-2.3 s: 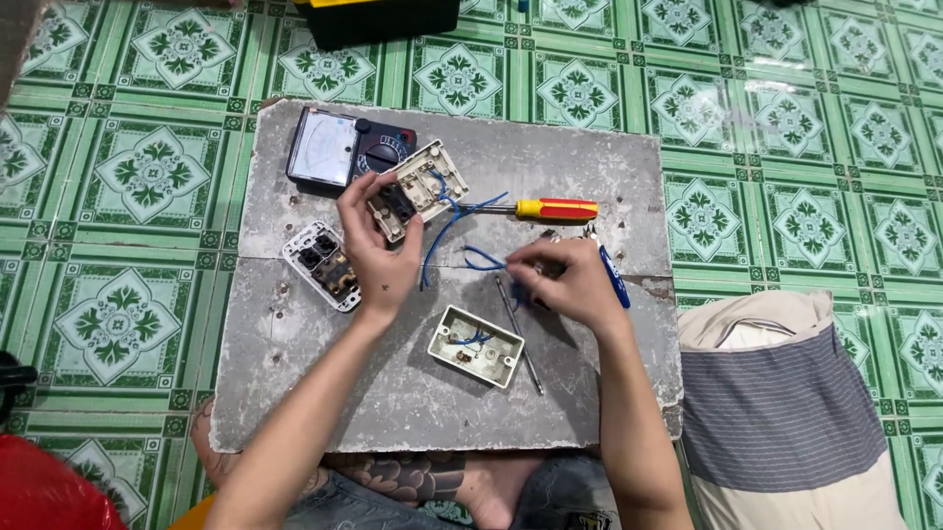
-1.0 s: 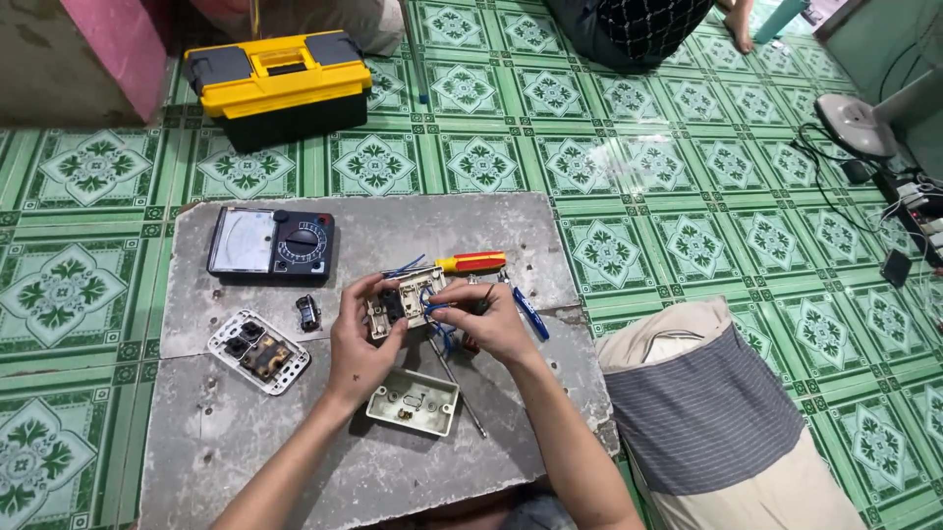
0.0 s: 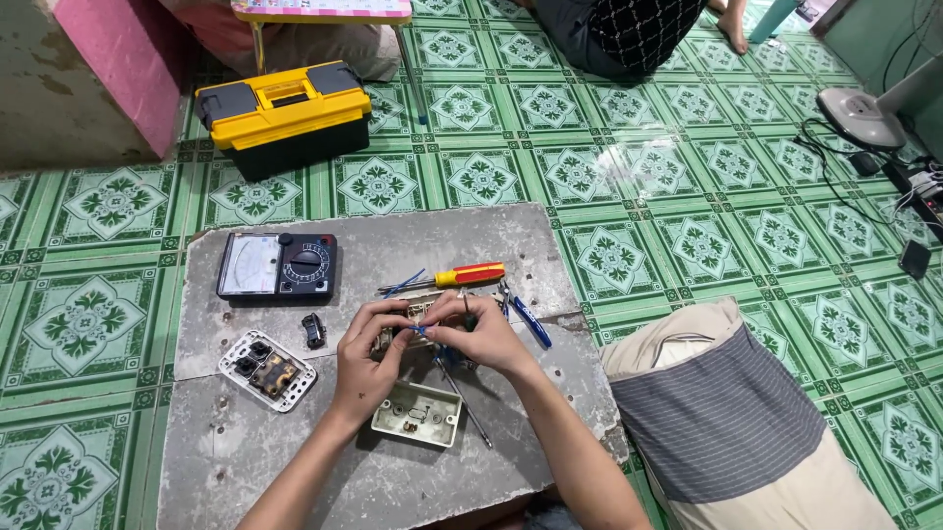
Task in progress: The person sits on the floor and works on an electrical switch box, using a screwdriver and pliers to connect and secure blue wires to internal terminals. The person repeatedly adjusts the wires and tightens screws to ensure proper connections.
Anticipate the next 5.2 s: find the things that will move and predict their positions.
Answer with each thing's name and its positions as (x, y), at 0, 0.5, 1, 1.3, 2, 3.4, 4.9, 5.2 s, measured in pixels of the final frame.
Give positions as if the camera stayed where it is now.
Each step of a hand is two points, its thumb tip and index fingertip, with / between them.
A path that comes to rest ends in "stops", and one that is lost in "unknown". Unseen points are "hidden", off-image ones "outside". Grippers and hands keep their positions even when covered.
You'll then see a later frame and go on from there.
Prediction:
left hand: (412, 326)/(415, 323) (416, 327)/(416, 328) (418, 330)/(420, 329) (420, 333)/(419, 332) (420, 334)/(419, 331) (406, 321)/(403, 316) (408, 330)/(407, 303) (405, 325)/(409, 309)
right hand: (424, 335)/(422, 326) (429, 328)/(429, 325) (432, 324)/(433, 315) (435, 321)/(436, 310) (438, 314)/(438, 302) (433, 333)/(430, 322) (420, 324)/(404, 325) (429, 313)/(412, 317)

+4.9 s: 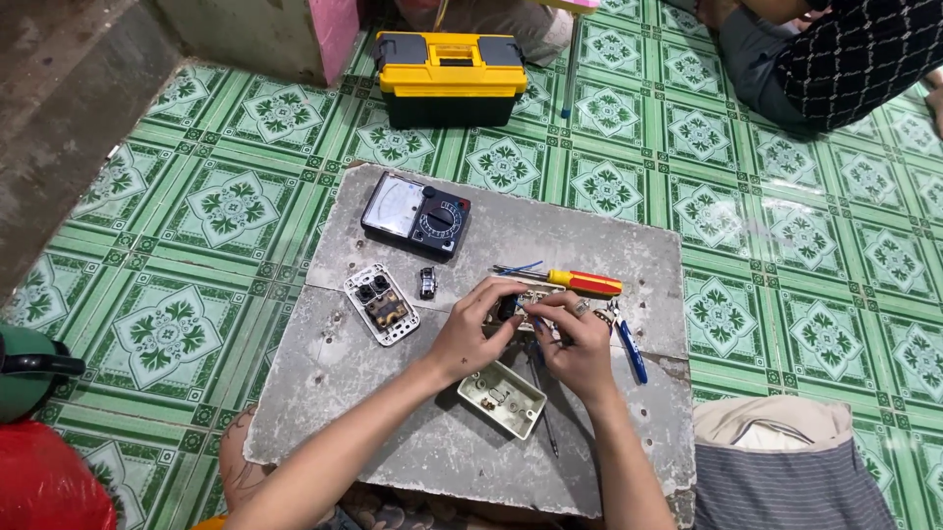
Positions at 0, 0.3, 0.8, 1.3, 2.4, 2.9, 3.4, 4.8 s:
small green-handled screwdriver: hidden hidden (543, 344) (540, 343) (571, 309) (567, 300) stops
left hand: (518, 315)/(529, 289) (519, 309)/(529, 296) (516, 309)/(527, 294) (520, 321)/(528, 294) (498, 278)/(503, 281) (506, 284)/(511, 290) stops
right hand: (534, 314)/(522, 309) (547, 306)/(531, 304) (547, 319)/(525, 316) (538, 313)/(520, 308) (554, 304)/(557, 303) (549, 297)/(547, 296) stops

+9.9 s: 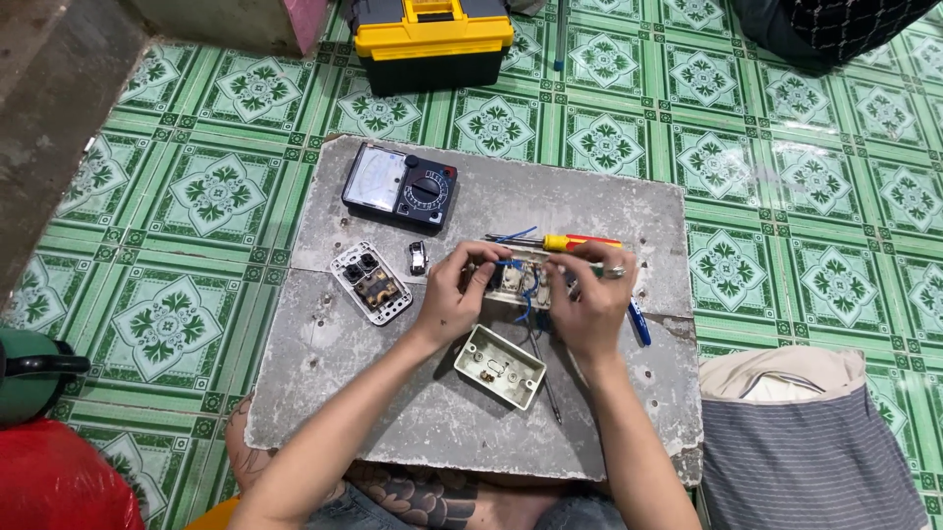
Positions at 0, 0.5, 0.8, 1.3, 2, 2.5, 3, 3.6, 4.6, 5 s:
cream switch plate with attached blue wires: (513, 278) (487, 243) (446, 220) (454, 220) (504, 278) stops
loose blue wire piece: (529, 305) (534, 309) (506, 287) (516, 312) (553, 349) stops
small green-handled screwdriver: (567, 268) (586, 256) hidden hidden hidden hidden hidden hidden (533, 309) (532, 320)
left hand: (495, 259)/(500, 261) (476, 266)/(465, 218) (440, 245)/(414, 205) (449, 242)/(417, 198) (490, 289)/(504, 254) (489, 289)/(500, 253) (483, 291)/(499, 250) (458, 258)/(477, 254) (489, 296)/(501, 263) (493, 302)/(497, 245)
right hand: (549, 259)/(550, 260) (570, 247)/(576, 247) (508, 304)/(522, 285) (523, 320)/(539, 313) (597, 254)/(602, 294) (548, 304)/(559, 309) (560, 321)/(560, 316) (536, 288)/(529, 284) (518, 284)/(512, 283) (516, 285)/(513, 288)

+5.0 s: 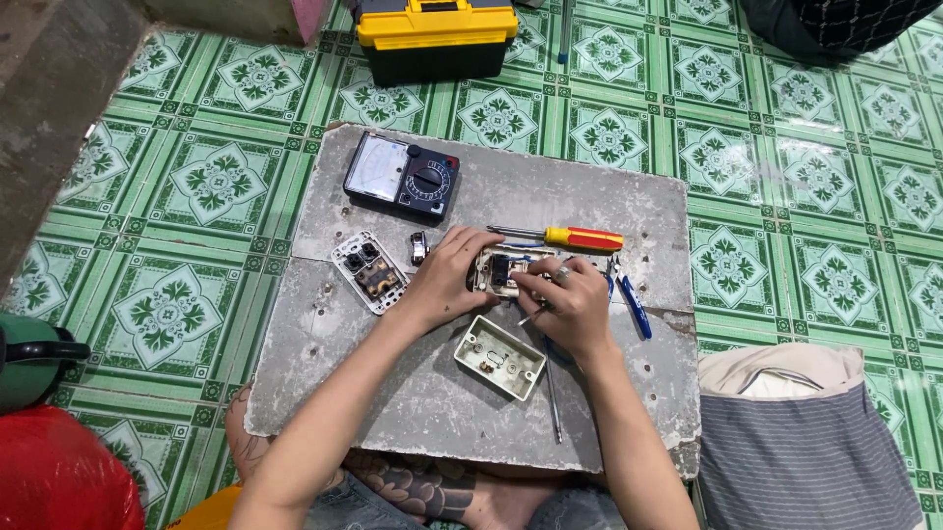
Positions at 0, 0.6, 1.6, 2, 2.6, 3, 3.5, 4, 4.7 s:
cream switch plate with attached blue wires: (514, 272) (523, 257) (524, 260) (521, 254) (522, 254) (502, 229) (511, 236) (523, 247) (521, 247)
small green-handled screwdriver: (535, 312) (548, 336) (541, 318) (534, 316) (562, 282) (581, 260) (571, 267) (562, 276) (559, 278)
left hand: (496, 294)/(501, 237) (504, 278)/(507, 240) (515, 285)/(518, 250) (511, 288)/(512, 257) (509, 269)/(516, 260) (483, 239)/(491, 231) (492, 248)/(501, 242) (488, 258)/(495, 256) (491, 256)/(497, 256)
right hand: (520, 277)/(517, 280) (529, 288)/(529, 288) (530, 279)/(522, 278) (530, 274)/(521, 271) (524, 264)/(524, 255) (576, 261)/(570, 247) (541, 260)/(538, 261) (537, 269)/(529, 263) (539, 274)/(530, 264)

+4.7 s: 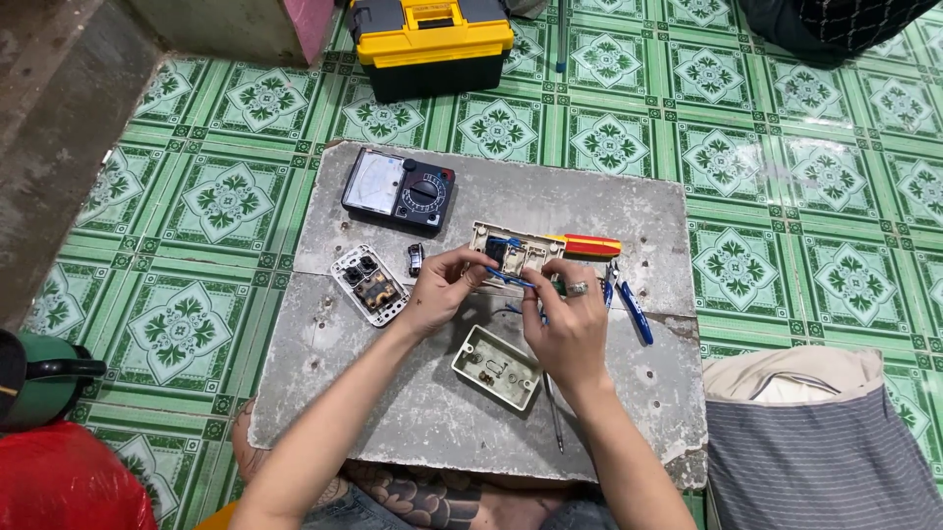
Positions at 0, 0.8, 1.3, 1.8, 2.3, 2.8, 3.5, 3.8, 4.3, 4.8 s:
small green-handled screwdriver: (554, 287) (541, 275) (530, 266) (534, 268) (539, 271) (544, 273) (536, 275) stops
right hand: (534, 284)/(525, 275) (527, 279)/(526, 273) (519, 279)/(524, 281) (522, 276)/(524, 269) (518, 272)/(522, 274) (526, 277)/(526, 278) stops

